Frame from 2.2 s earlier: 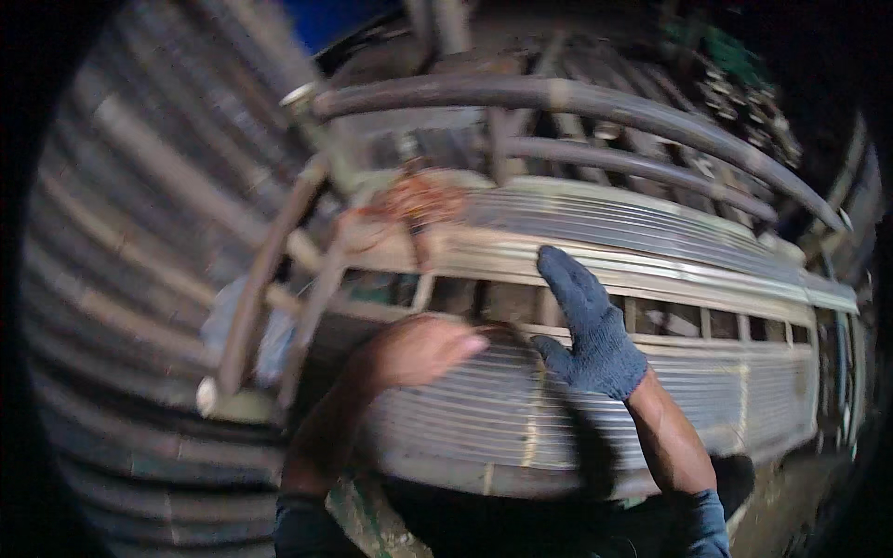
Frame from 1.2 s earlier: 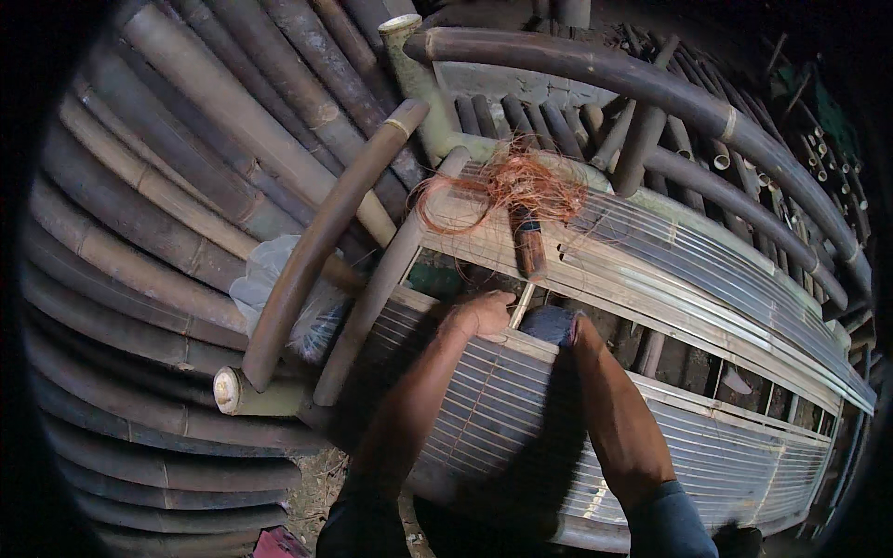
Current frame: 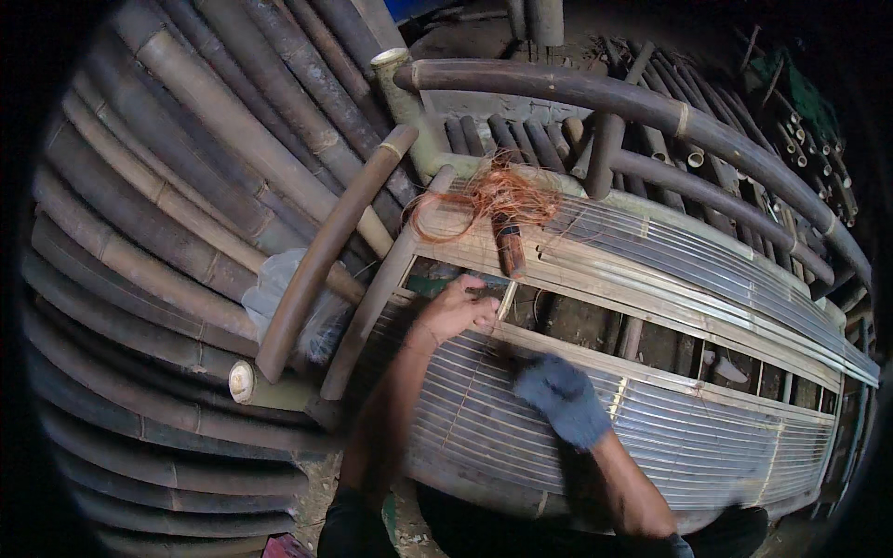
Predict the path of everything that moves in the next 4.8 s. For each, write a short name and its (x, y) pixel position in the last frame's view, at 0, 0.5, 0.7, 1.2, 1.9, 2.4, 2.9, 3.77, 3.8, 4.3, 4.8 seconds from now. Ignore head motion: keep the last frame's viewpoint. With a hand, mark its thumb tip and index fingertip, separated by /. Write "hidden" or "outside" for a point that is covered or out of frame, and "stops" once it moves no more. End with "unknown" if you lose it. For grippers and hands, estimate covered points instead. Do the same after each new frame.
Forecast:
pale bamboo slat: (670, 379) (670, 379) (670, 379) (686, 383) (678, 375) (684, 384) (693, 381) stops
thin copper wire strand: (502, 342) (528, 405) (520, 413) (527, 304) (461, 327) (506, 353) hidden hidden hidden hidden hidden
thin copper wire strand: hidden hidden hidden hidden hidden hidden hidden (732, 376) (731, 370) (658, 378) (708, 400)
left hand: (492, 301)/(481, 287) (580, 484)/(578, 479) (593, 535)/(604, 526) (483, 308)/(478, 306) (490, 317)/(489, 312) (487, 320)/(490, 309) (474, 533)/(479, 521) (676, 337)/(681, 331) (667, 341)/(669, 337) (660, 369)/(655, 365) (706, 381)/(697, 372)
right hand: (522, 396)/(519, 388) (742, 381)/(720, 369) (555, 369)/(536, 380) (621, 253)/(595, 258) (459, 302)/(463, 304) (502, 380)/(502, 391) (666, 478)/(658, 483) (780, 414)/(770, 411) (785, 402)/(777, 400) (666, 370)/(665, 364) (732, 438)/(727, 436)

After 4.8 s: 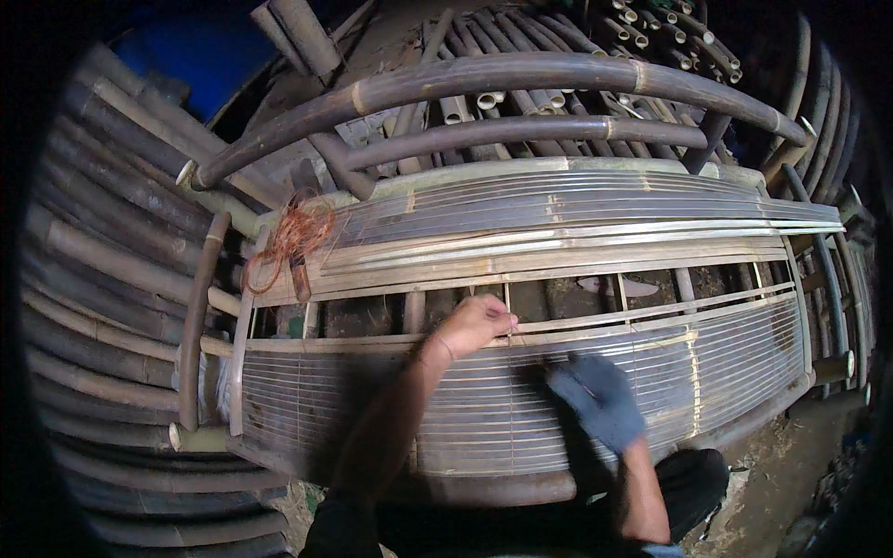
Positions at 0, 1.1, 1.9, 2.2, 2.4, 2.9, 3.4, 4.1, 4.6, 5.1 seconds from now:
pale bamboo slat: (527, 328) (530, 333) (531, 333) (543, 333) (554, 332) (568, 331) (568, 331) (568, 331) (568, 331) (556, 331)
thin copper wire strand: (527, 346) (550, 311) (532, 385) hidden hidden hidden hidden hidden hidden hidden
thin copper wire strand: hidden hidden hidden hidden hidden (675, 333) (645, 286) (639, 309) (680, 373) (672, 313)
left hand: (527, 325)/(521, 318) (507, 329)/(499, 339) (504, 328)/(503, 325) (631, 346)/(640, 330) (655, 353)/(657, 344) (666, 347)/(663, 337) (590, 305)/(593, 301) (640, 304)/(632, 308) (718, 412)/(710, 408) (629, 315)/(615, 296)
right hand: (566, 384)/(566, 381) (641, 272)/(612, 291) (547, 421)/(544, 423) (581, 472)/(588, 451) (647, 517)/(654, 489) (682, 371)/(692, 333) (703, 277)/(705, 275) (648, 317)/(646, 312) (788, 356)/(760, 357) (726, 317)/(709, 306)

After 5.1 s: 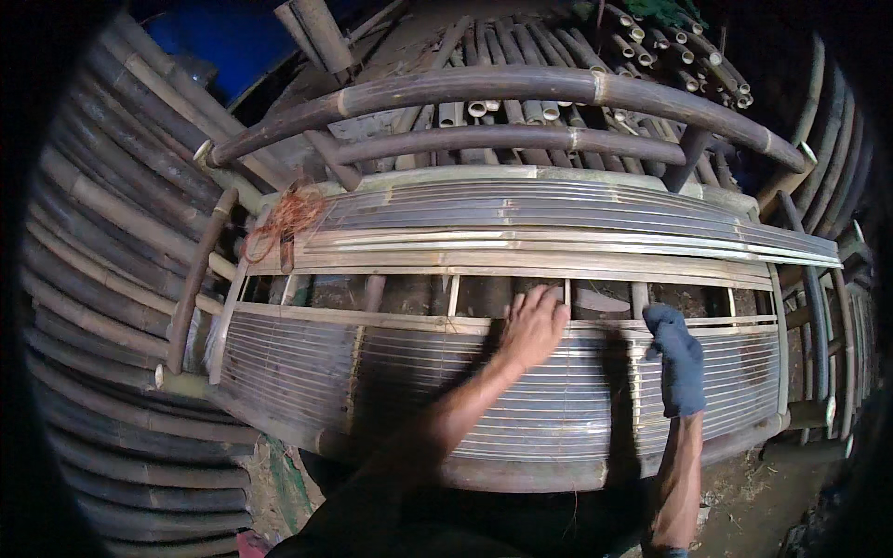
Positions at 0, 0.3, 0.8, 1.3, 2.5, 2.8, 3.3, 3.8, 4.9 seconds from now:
pale bamboo slat: (491, 324) (488, 324) (492, 329) (479, 326) (475, 317) (475, 317) (492, 316) (512, 319) (515, 324)
thin copper wire strand: (607, 321) (608, 315) (565, 365) (571, 369) hidden hidden hidden hidden hidden
left hand: (567, 319)/(559, 300) (558, 318)/(547, 329) (555, 327)/(548, 330) (551, 330)/(556, 314) (569, 343)/(572, 317) (667, 342)/(663, 308) (721, 345)/(702, 315) stops
right hand: (665, 331)/(651, 319) (687, 298)/(665, 313) (560, 390)/(558, 392) (587, 402)/(585, 405) (588, 507)/(582, 496) (687, 455)/(689, 442) (761, 407)/(762, 406) (741, 308)/(739, 319) (733, 348)/(729, 353)

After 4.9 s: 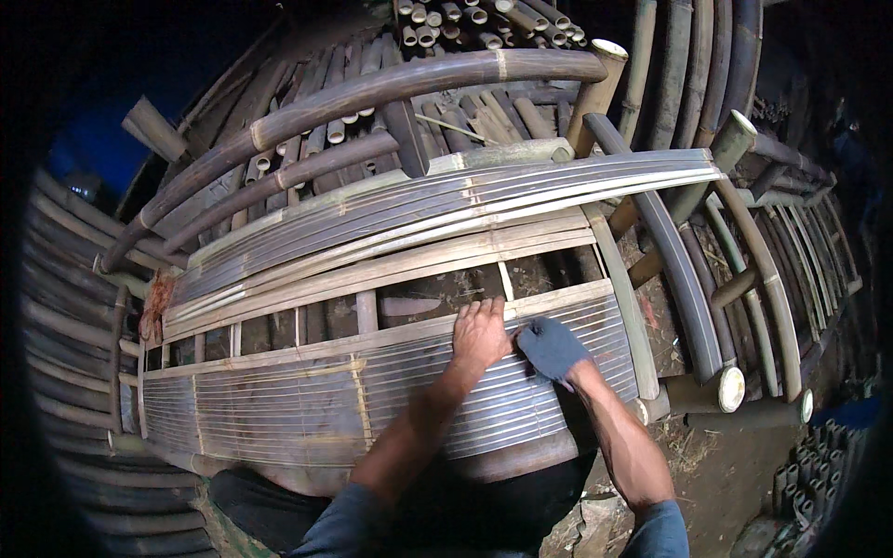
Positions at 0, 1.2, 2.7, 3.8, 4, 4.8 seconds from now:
pale bamboo slat: (290, 303) (290, 303) (290, 303) (290, 303) (243, 315) (248, 333)
thin copper wire strand: (516, 332) (511, 302) (564, 352) (525, 327) hidden hidden
left hand: (520, 328)/(496, 299) (506, 303)/(509, 304) (505, 307)/(494, 316) (505, 306)/(499, 307) (420, 288)/(413, 272) (387, 309)/(386, 298)
right hand: (523, 335)/(530, 339) (517, 305)/(515, 287) (624, 379)/(625, 381) (537, 339)/(538, 344) (599, 279)/(599, 278) (576, 264)/(582, 251)

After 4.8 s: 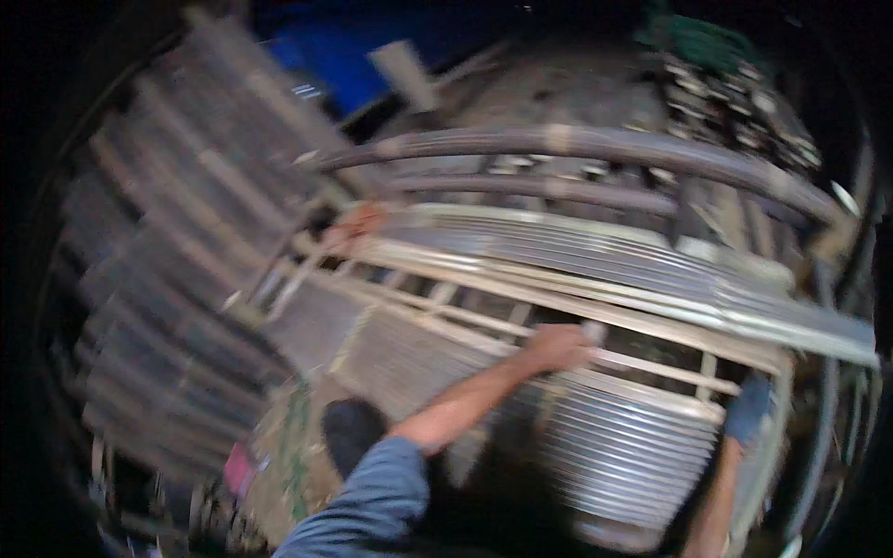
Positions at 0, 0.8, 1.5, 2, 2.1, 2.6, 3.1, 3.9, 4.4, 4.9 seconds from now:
pale bamboo slat: (440, 308) (492, 339) (505, 342) stops
thin copper wire strand: hidden hidden (798, 391) (675, 394) (679, 394) (689, 392) (699, 412) (693, 387) (684, 385) (677, 390)
left hand: (589, 356)/(589, 345) (584, 369)/(580, 361) (694, 391)/(670, 394) (673, 385)/(672, 379) (675, 388)/(670, 388) (685, 392)/(684, 391) (687, 379)/(683, 387) (687, 360)/(683, 369) (677, 385)/(675, 389) (671, 395)/(674, 381)
right hand: (741, 389)/(749, 378) (769, 415)/(767, 414) unknown

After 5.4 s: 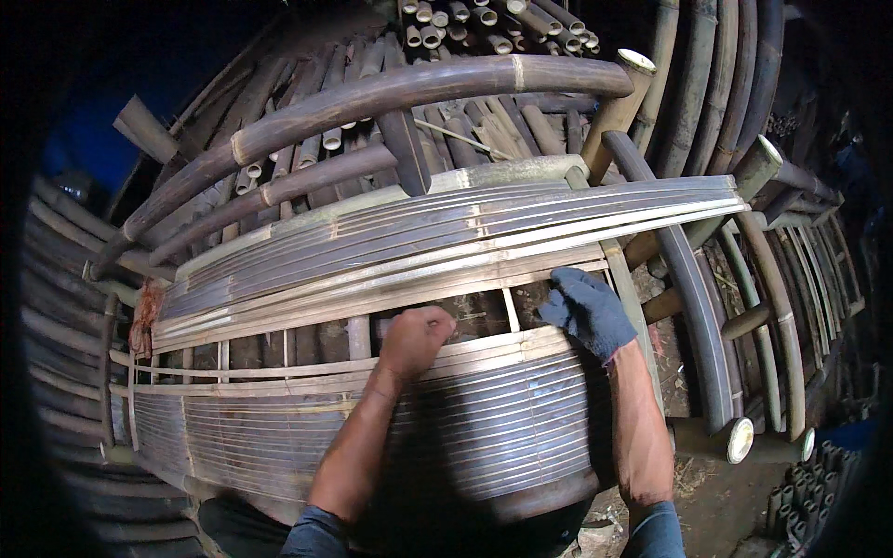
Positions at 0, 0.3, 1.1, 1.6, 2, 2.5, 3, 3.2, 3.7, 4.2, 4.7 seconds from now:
pale bamboo slat: (282, 371) (282, 371) (282, 371) (285, 375) (283, 376) (282, 374) (287, 370) (286, 374) (288, 377) (263, 370) (247, 380)
thin copper wire strand: (495, 321) (445, 330) (527, 327) (563, 394) (558, 343) (533, 348) (532, 368) (538, 343) hidden hidden hidden
left hand: (447, 323)/(448, 327) (331, 310)/(350, 314) (525, 315)/(528, 331) (494, 338)/(484, 336) (499, 338)/(488, 341) (502, 341)/(491, 345) (501, 340)/(492, 344) (493, 340)/(483, 343) (487, 341)/(479, 339) (506, 331)/(500, 317) (338, 469)/(356, 461)
right hand: (565, 281)/(556, 273) (521, 318)/(539, 304) (540, 324)/(538, 307) (605, 468)/(617, 439) (624, 405)/(622, 385) (545, 357)/(562, 365) (540, 380)/(544, 390) (573, 342)/(570, 344) (525, 321)/(531, 331) (624, 386)/(616, 373) (675, 546)/(686, 537)

